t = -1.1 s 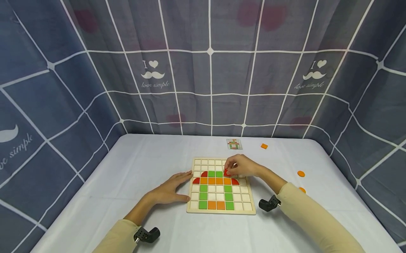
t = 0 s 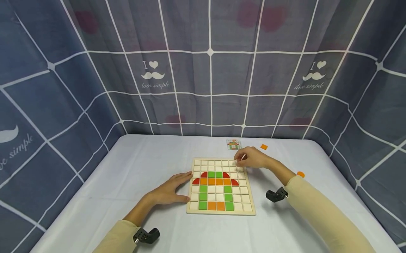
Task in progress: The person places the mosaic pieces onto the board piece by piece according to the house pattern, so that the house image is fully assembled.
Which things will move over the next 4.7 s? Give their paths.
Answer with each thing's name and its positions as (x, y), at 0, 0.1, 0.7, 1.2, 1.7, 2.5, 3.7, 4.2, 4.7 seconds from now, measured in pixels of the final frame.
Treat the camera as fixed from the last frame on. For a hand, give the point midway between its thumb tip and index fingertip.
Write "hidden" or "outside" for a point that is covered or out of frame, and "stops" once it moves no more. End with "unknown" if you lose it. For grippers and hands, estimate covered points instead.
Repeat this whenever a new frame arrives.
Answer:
orange square mosaic piece: (264, 147) (264, 147) (264, 146) (264, 146) (262, 146) (251, 151) (219, 167) stops
right hand: (235, 164) (239, 161) (260, 148) (266, 147) (265, 147) (252, 151) (219, 168) (218, 170) (230, 165)

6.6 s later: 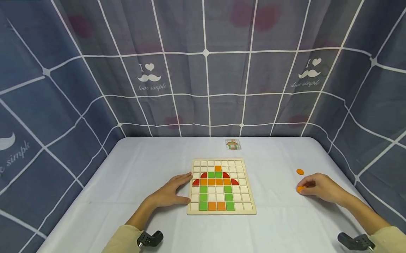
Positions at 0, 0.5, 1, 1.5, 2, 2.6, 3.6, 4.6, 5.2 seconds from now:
orange round mosaic piece: (300, 189) (280, 176) (255, 167) (237, 161) (221, 160) (217, 162) stops
right hand: (299, 193) (280, 177) (254, 168) (235, 162) (220, 161) (215, 163) (245, 155) (293, 170) (301, 175)

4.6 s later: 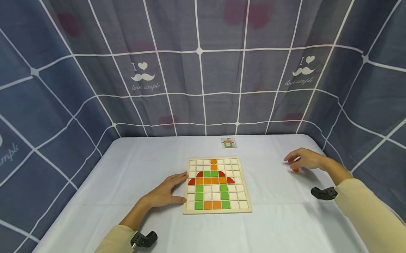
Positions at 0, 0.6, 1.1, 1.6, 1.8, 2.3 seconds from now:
orange round mosaic piece: (296, 169) (295, 168) (280, 162) (250, 160) (239, 161) (221, 160)
right hand: (288, 167) (296, 172) (279, 165) (250, 162) (239, 161) (220, 160)

